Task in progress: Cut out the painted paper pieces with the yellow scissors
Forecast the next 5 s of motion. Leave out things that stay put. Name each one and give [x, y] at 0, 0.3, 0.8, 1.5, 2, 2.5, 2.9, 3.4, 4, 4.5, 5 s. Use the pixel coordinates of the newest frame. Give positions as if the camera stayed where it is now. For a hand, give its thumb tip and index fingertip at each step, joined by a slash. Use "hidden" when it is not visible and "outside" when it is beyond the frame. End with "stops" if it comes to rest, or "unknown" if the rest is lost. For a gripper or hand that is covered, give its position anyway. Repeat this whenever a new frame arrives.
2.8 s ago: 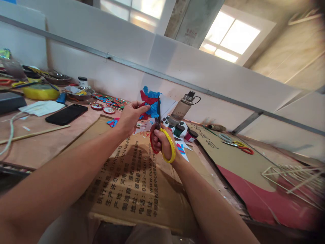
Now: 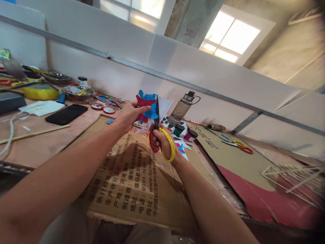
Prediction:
left hand: [155, 107]/[150, 106] [154, 108]/[150, 107] [155, 108]/[150, 106] [154, 106]/[149, 106] [155, 107]/[150, 106] [153, 103]/[149, 102] [155, 108]/[148, 105] [156, 111]/[148, 108] [158, 114]/[152, 109] [158, 109]/[151, 109] [155, 109]/[150, 110]

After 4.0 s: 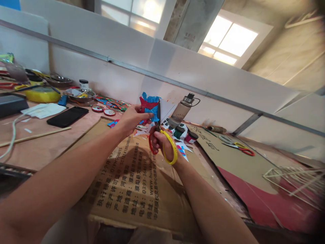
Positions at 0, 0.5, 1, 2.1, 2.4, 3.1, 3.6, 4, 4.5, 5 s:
left hand: [159, 116]/[152, 112] [158, 112]/[152, 111] [155, 111]/[151, 113] [158, 114]/[150, 113] [156, 112]/[150, 112] [156, 113]/[151, 113] [158, 113]/[151, 113] [158, 113]/[151, 113] [156, 111]/[151, 113] [156, 110]/[149, 110]

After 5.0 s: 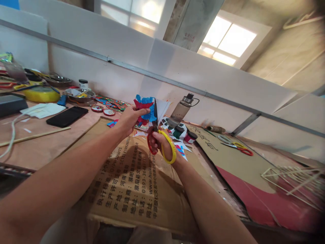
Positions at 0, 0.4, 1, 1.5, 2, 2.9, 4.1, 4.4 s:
right hand: [150, 132]/[151, 137] [152, 132]/[150, 134] [151, 133]/[151, 135] [151, 132]/[152, 135] [152, 131]/[154, 135] [152, 131]/[156, 135] [151, 132]/[156, 137] [151, 132]/[156, 143]

